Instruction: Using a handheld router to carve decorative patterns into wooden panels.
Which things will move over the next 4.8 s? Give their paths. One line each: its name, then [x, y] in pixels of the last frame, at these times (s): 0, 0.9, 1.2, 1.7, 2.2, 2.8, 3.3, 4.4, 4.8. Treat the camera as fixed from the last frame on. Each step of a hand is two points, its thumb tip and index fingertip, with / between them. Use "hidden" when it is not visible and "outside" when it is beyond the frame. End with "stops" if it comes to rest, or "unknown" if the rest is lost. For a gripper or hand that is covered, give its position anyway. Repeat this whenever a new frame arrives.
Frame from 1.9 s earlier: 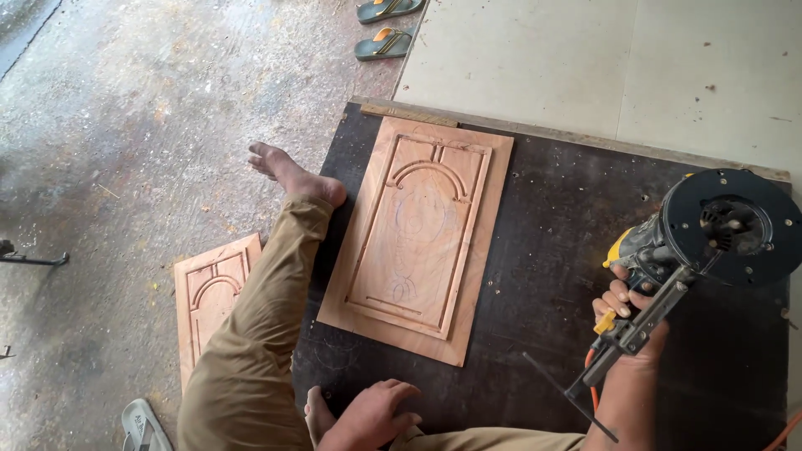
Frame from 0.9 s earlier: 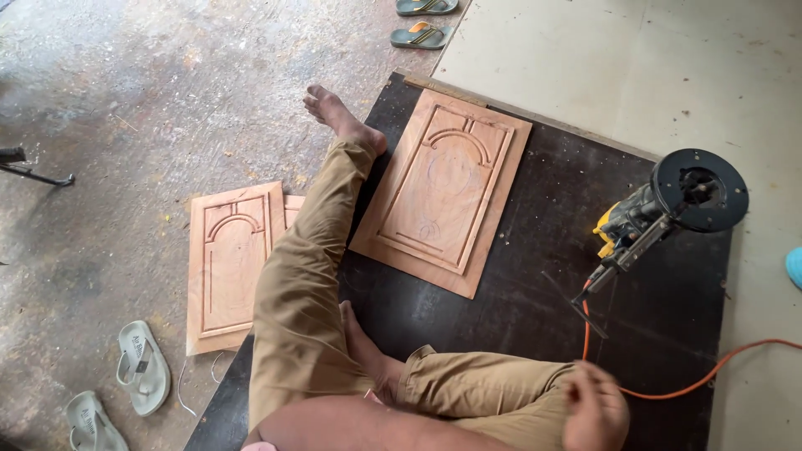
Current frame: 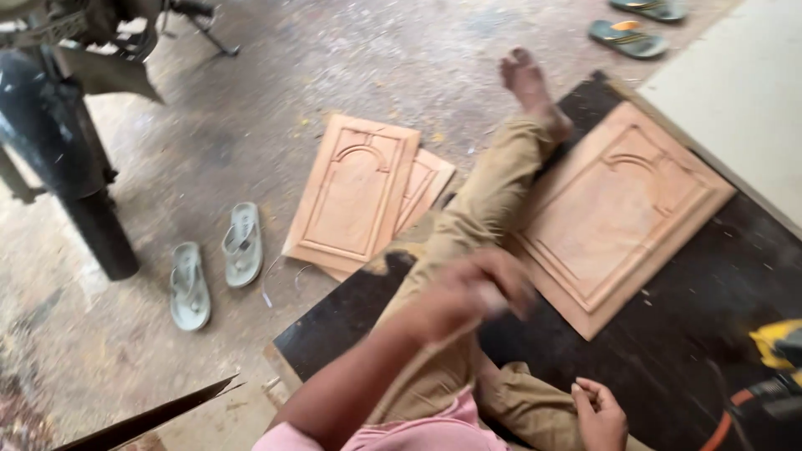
carved wooden panel with long side groove: [353, 194] [350, 185] [334, 166] [319, 124] [340, 173] [341, 156] [568, 74] [703, 313] [716, 304]
left hand: [496, 303]/[506, 301] [326, 249]/[311, 268] [288, 216]/[288, 220] [275, 152]/[272, 156] [310, 227]/[303, 239] [318, 228]/[323, 219] outside [575, 350]/[568, 334] [554, 294]/[548, 278]
right hand: [576, 385]/[579, 380] [542, 389]/[561, 392] [550, 393]/[570, 397] [549, 386]/[564, 392] [549, 385]/[566, 390] [533, 360]/[549, 366] [544, 361]/[561, 367] [642, 373]/[643, 366] [663, 357]/[671, 352]

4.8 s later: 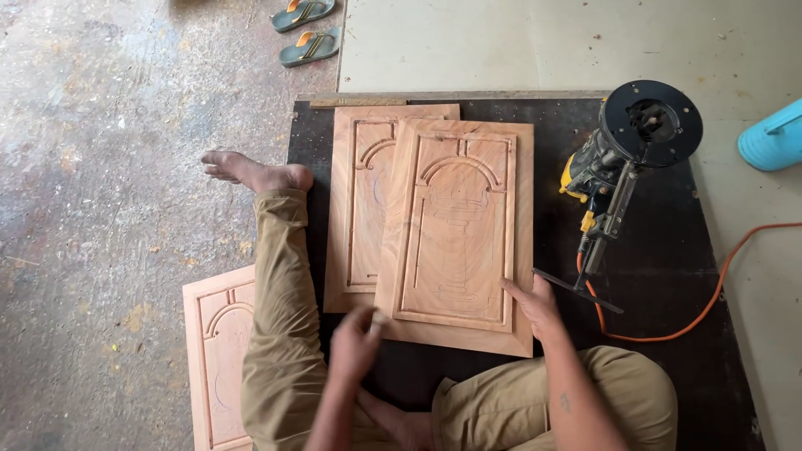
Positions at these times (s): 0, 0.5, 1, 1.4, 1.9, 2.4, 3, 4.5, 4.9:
carved wooden panel with blue circle sketch: [366, 203] [363, 194] [357, 197] [349, 194] [258, 239] [72, 350] [171, 407] [241, 381] [241, 381]
carved wooden panel with long side groove: [457, 232] [445, 224] [440, 227] [442, 226] [450, 239] [415, 228] [406, 212] [423, 199] [416, 211]
left hand: [384, 320]/[373, 309] [348, 273]/[327, 263] [337, 262]/[326, 271] [330, 256]/[325, 267] [186, 314]/[202, 325] [77, 428]/[108, 425] outside [255, 360]/[240, 349] [400, 317]/[390, 285]
right hand: [501, 281]/[511, 264] [481, 277]/[493, 265] [485, 276]/[490, 264] [492, 273]/[494, 266] [494, 271]/[498, 267] [458, 257]/[483, 258] [441, 296]/[467, 269] [463, 271]/[491, 243] [463, 280]/[493, 252]

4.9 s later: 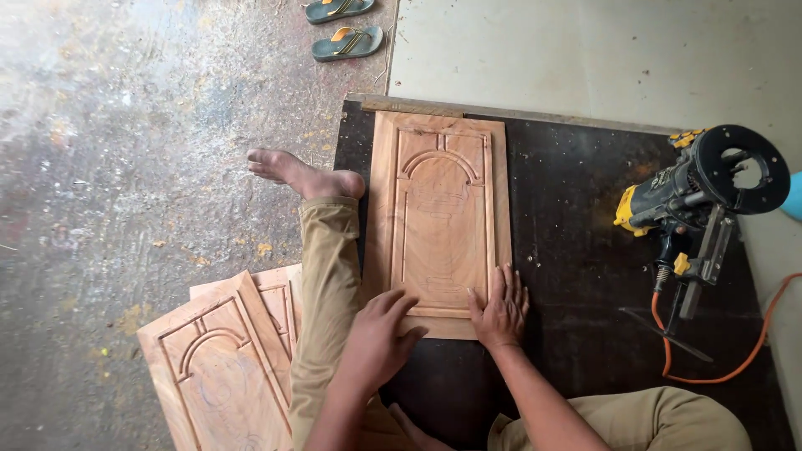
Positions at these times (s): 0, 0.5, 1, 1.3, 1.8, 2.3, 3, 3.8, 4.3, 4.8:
yellow and black handheld router: [692, 194] [692, 194] [692, 194] [692, 194] outside outside [701, 84] [522, 104] [512, 99] [515, 93]
carved wooden panel with long side groove: [439, 223] [458, 225] [462, 226] [473, 222] stops
left hand: [420, 329]/[410, 296] [442, 323]/[436, 286] [443, 316]/[439, 283] [439, 314]/[433, 286] [432, 320]/[429, 288] [434, 323]/[430, 290] [504, 184]/[488, 169] [456, 170]/[452, 158] [454, 170]/[444, 159] [473, 166]/[449, 160]
right hand: [469, 291]/[500, 265] [474, 297]/[507, 272] [540, 355]/[530, 329] [754, 324]/[735, 316] [667, 237]/[651, 231] [661, 246]/[645, 236] [612, 205]/[628, 190] [535, 167]/[531, 133] [539, 167]/[536, 142] [536, 159]/[533, 137]

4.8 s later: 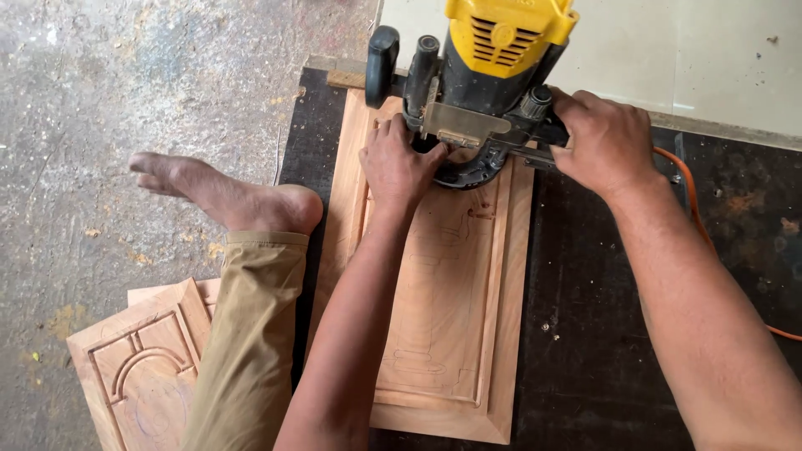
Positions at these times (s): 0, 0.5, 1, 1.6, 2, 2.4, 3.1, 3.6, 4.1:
left hand: [447, 148]/[411, 132] [454, 150]/[408, 124] [423, 146]/[409, 125] [420, 149]/[411, 123] [420, 151]/[411, 125] [423, 149]/[414, 126] [427, 145]/[416, 125] [426, 146]/[415, 126] [418, 145]/[413, 126]

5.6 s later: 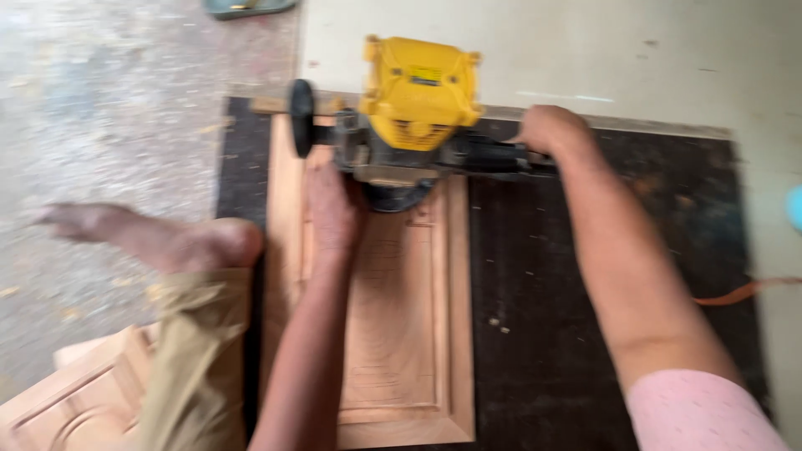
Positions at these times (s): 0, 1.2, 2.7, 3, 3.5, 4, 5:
yellow and black handheld router: [407, 121] [407, 131] [421, 133] stops
right hand: [507, 150]/[533, 148] [507, 148]/[506, 147] [499, 165]/[496, 151] [497, 165]/[495, 156] [498, 165]/[495, 155] [505, 161]/[500, 153] [504, 155]/[505, 151]

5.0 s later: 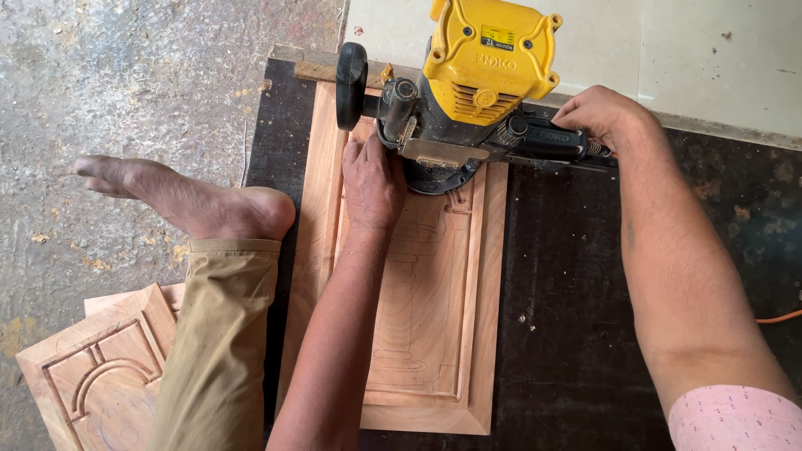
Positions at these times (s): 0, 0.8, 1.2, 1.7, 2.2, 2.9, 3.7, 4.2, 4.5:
left hand: [390, 153]/[387, 128] [392, 152]/[388, 127] [391, 153]/[385, 127] [390, 151]/[388, 129] [392, 152]/[391, 137] [392, 150]/[391, 133] [391, 150]/[390, 144] [391, 150]/[389, 136] [393, 152]/[389, 132]

